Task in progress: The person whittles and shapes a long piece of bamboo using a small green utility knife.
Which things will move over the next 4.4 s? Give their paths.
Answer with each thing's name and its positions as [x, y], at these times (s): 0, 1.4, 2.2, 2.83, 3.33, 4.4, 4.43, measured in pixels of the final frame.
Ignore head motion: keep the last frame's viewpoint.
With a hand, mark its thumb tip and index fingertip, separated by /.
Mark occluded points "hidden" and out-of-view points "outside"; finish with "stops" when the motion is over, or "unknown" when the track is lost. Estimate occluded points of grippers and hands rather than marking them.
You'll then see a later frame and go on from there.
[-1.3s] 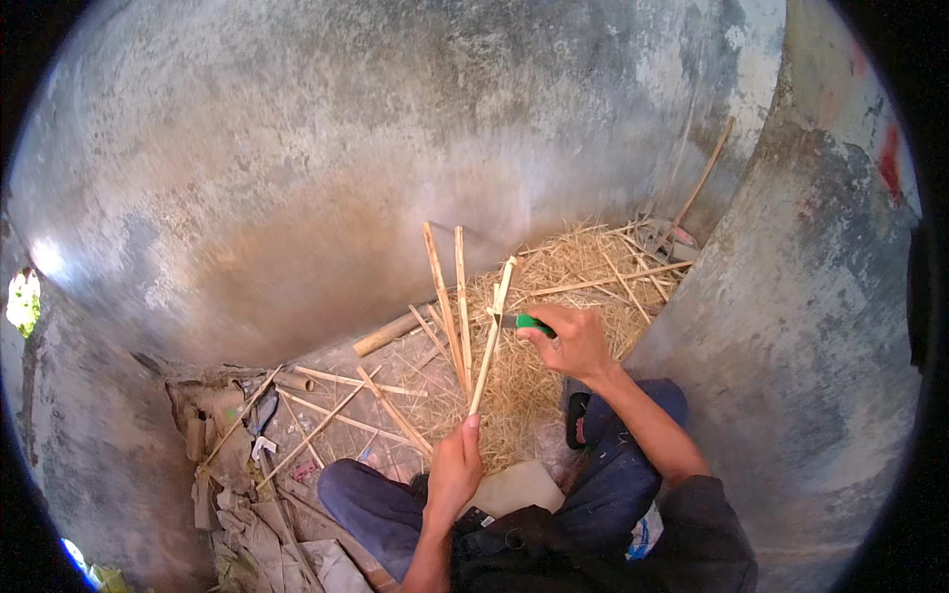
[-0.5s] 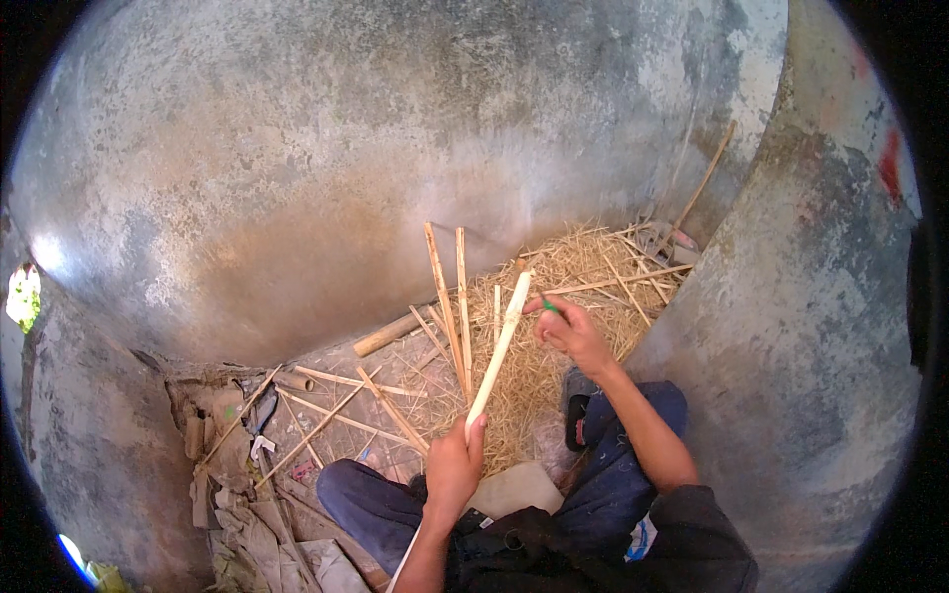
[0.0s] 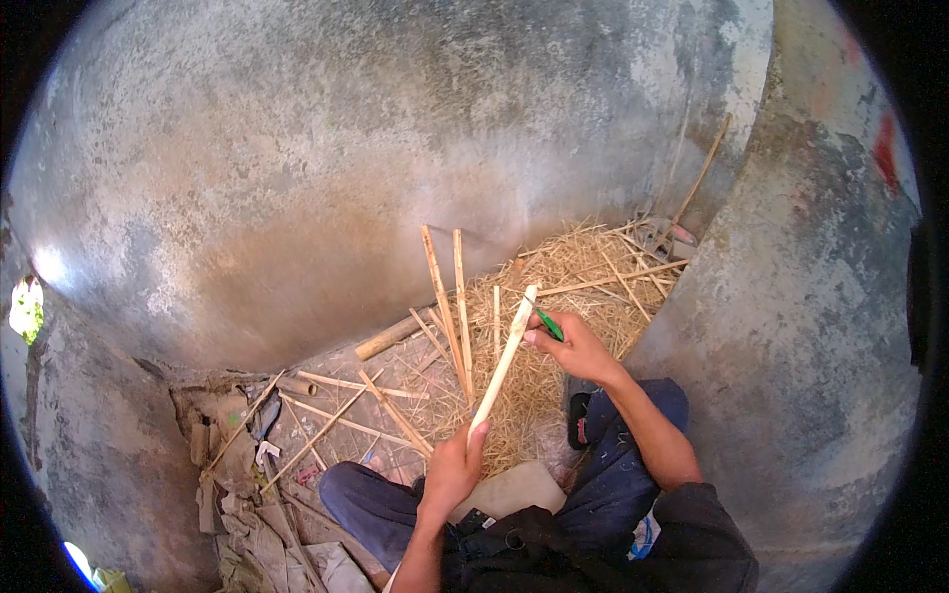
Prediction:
long pale bamboo strip: [491, 393] [475, 381] [484, 384] [493, 389] [496, 398] stops
green utility knife: [549, 323] [499, 361] [528, 330] [569, 313] [554, 318] [549, 325] [549, 327]
left hand: [483, 429]/[474, 443] [472, 409]/[470, 426] [472, 418]/[471, 449] [490, 426]/[478, 436] stops
right hand: [528, 334]/[527, 338] [496, 372]/[504, 353] [533, 319]/[520, 342] [548, 325]/[540, 314] [535, 342]/[539, 344] [538, 338]/[542, 336] [538, 338]/[541, 337]

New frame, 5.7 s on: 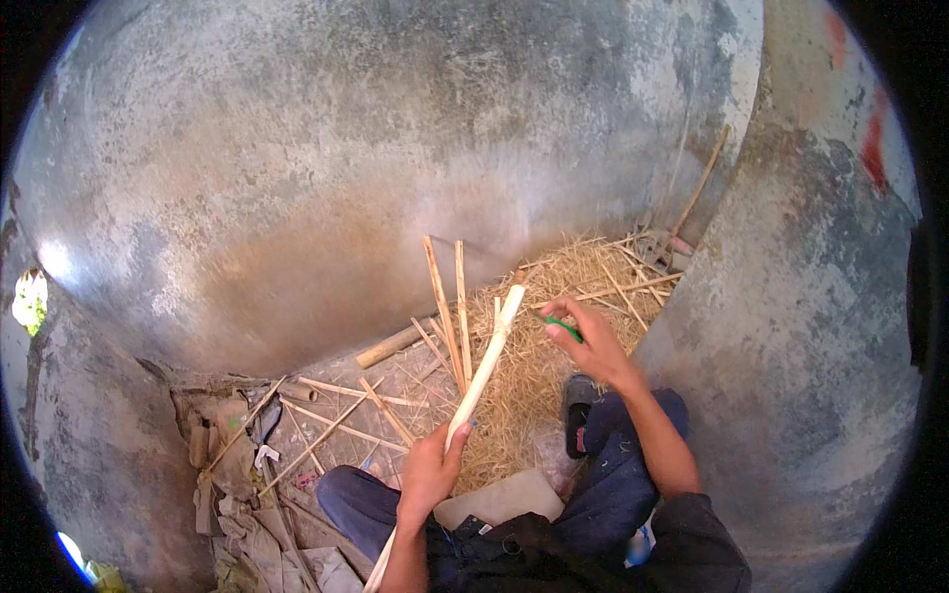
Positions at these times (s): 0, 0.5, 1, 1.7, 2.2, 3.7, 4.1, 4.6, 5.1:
long pale bamboo strip: [472, 397] [480, 384] [485, 388] [494, 386] [505, 397] [494, 337] [505, 373] [500, 347] [504, 339]
green utility knife: [560, 325] [506, 369] [527, 330] [549, 318] [576, 309] [521, 348] [575, 294] [493, 412] [497, 399]
left hand: [466, 428]/[457, 440] [476, 410]/[474, 427] [477, 422]/[476, 432] [478, 420]/[478, 448] [497, 439]/[492, 443] [470, 424]/[467, 447] [469, 464]/[470, 484] [473, 439]/[468, 446] [473, 436]/[466, 446]
right hand: [544, 333]/[548, 315] [505, 383]/[508, 365] [521, 345]/[528, 329] [553, 314]/[546, 314] [552, 316]/[546, 325] [512, 368]/[518, 353] [566, 301]/[571, 294] [491, 422]/[495, 401] [495, 409]/[502, 390]

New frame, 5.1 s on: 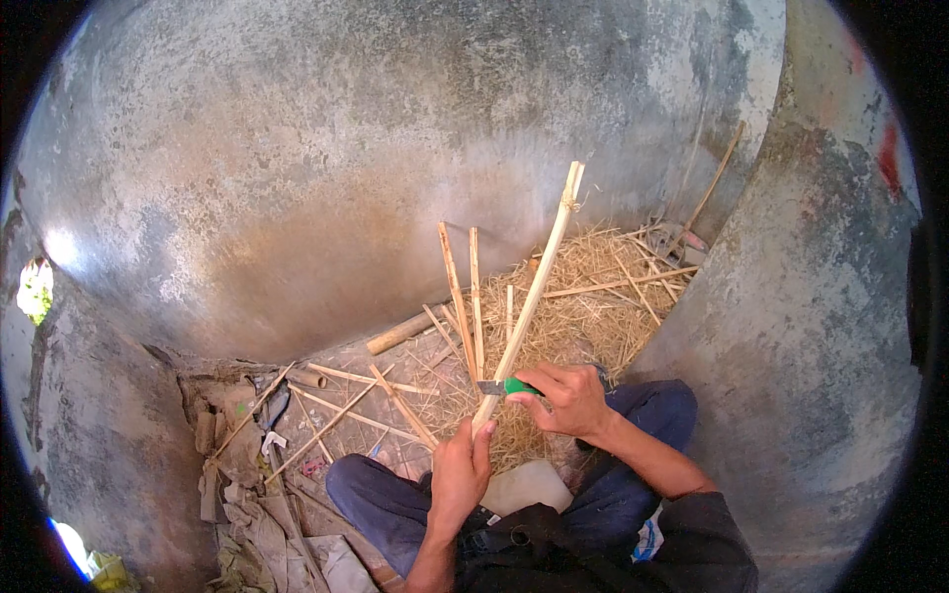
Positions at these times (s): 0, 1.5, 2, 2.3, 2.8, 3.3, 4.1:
long pale bamboo strip: [522, 326] [526, 316] [536, 354] [533, 318] [532, 322] [518, 353] [541, 314]
green utility knife: [515, 387] [521, 385] [615, 297] [541, 384] [531, 381] [592, 303] [532, 395]
left hand: [489, 425]/[481, 435] [491, 425]/[484, 409] [488, 458]/[485, 448] [485, 429]/[494, 422] [492, 424]/[500, 418] [477, 457]/[485, 453] [511, 434]/[502, 415]
right hand: [513, 398]/[520, 378] [517, 395]/[527, 379] [610, 300]/[613, 295] [538, 391]/[544, 376] [525, 393]/[534, 373] [582, 312]/[586, 303] [532, 398]/[539, 379]

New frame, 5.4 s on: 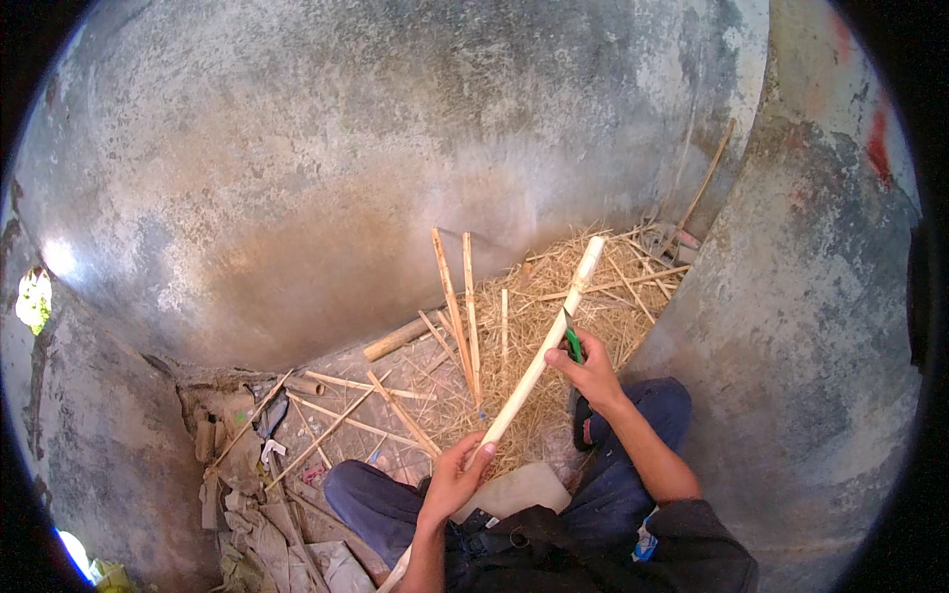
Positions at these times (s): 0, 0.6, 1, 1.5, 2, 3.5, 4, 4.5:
long pale bamboo strip: [526, 384] [505, 375] [517, 356] [537, 400] [529, 353] [511, 390] [504, 381] [516, 388]
green utility knife: [572, 339] [546, 366] [520, 395] [620, 292] [527, 401] [574, 305] [634, 282] [602, 300]
left hand: [492, 448]/[498, 445] [482, 434]/[480, 439] [483, 433]/[492, 449] [484, 476]/[490, 493] [495, 437]/[488, 439] [484, 459]/[479, 468] stops
right hand: [545, 354]/[546, 345] [539, 374]/[541, 360] [516, 407]/[524, 390] [607, 297]/[611, 296] [523, 411]/[531, 394] [569, 308]/[574, 302] [628, 274]/[611, 272] [574, 304]/[571, 300]

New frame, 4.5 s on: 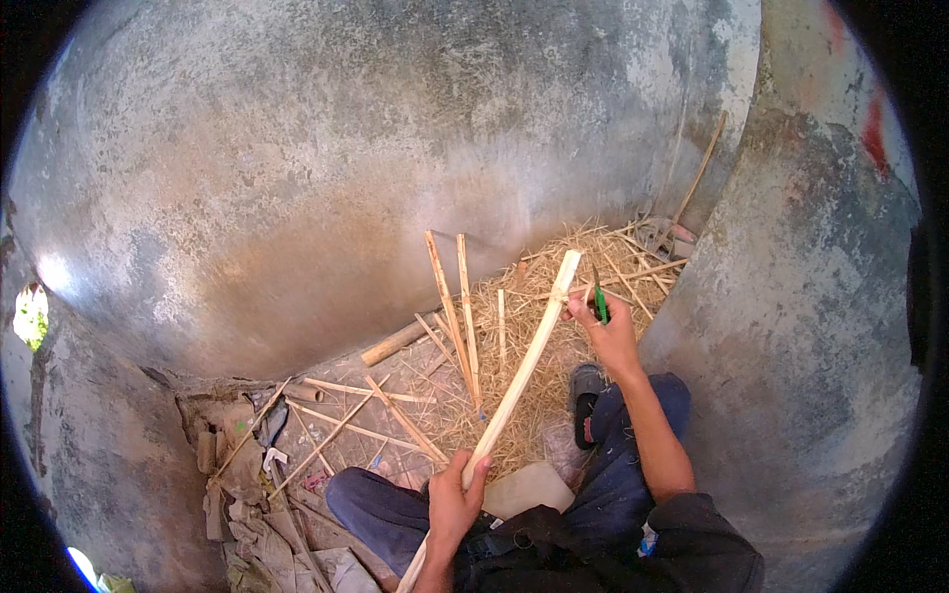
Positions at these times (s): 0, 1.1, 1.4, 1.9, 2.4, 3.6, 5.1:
long pale bamboo strip: [515, 390] [496, 387] [507, 392] [509, 360] [514, 344] [519, 395] [528, 384]
green utility knife: [599, 299] [623, 309] [577, 358] [528, 396] [518, 398] [579, 315] [583, 309]
left hand: [486, 460]/[479, 466] [472, 461]/[473, 473] [478, 459]/[474, 465] [488, 440]/[475, 439] [493, 427]/[485, 428] [500, 458]/[490, 459] [492, 468]/[501, 472]
right hand: [571, 304]/[568, 300] [605, 320]/[612, 294] [557, 371]/[568, 339] [518, 411]/[528, 392] [510, 409]/[521, 389] [571, 321]/[578, 318] [575, 311]/[583, 301]

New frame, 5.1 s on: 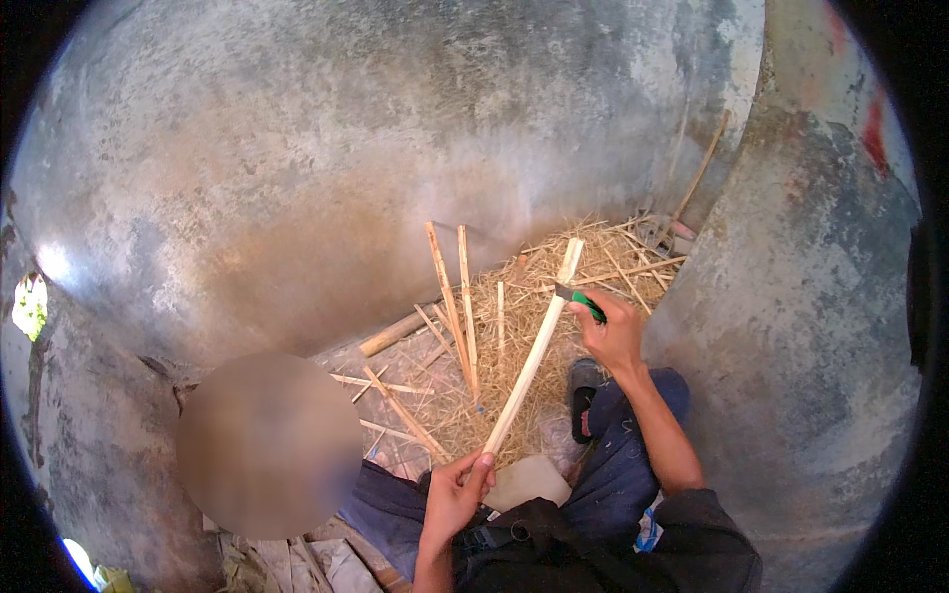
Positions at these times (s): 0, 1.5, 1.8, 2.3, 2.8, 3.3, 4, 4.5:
long pale bamboo strip: [526, 374] [528, 315] [561, 385] [530, 299] [543, 299] [538, 294] [559, 323] [558, 309]
green utility knife: [583, 299] [525, 377] [653, 262] [564, 371] [536, 388] [531, 385] [616, 339] [624, 329]
left hand: [489, 458]/[499, 462] [486, 420]/[499, 423] [494, 478]/[512, 484] [494, 411]/[511, 419] [500, 414]/[511, 434] [493, 418]/[506, 443] [504, 432]/[503, 459] [498, 425]/[500, 455]
right hand: [575, 301]/[583, 292] [523, 389]/[530, 369] [642, 264]/[646, 258] [553, 382]/[560, 364] [530, 403]/[536, 380] [534, 388]/[540, 372] [618, 348]/[623, 338] [614, 338]/[620, 342]

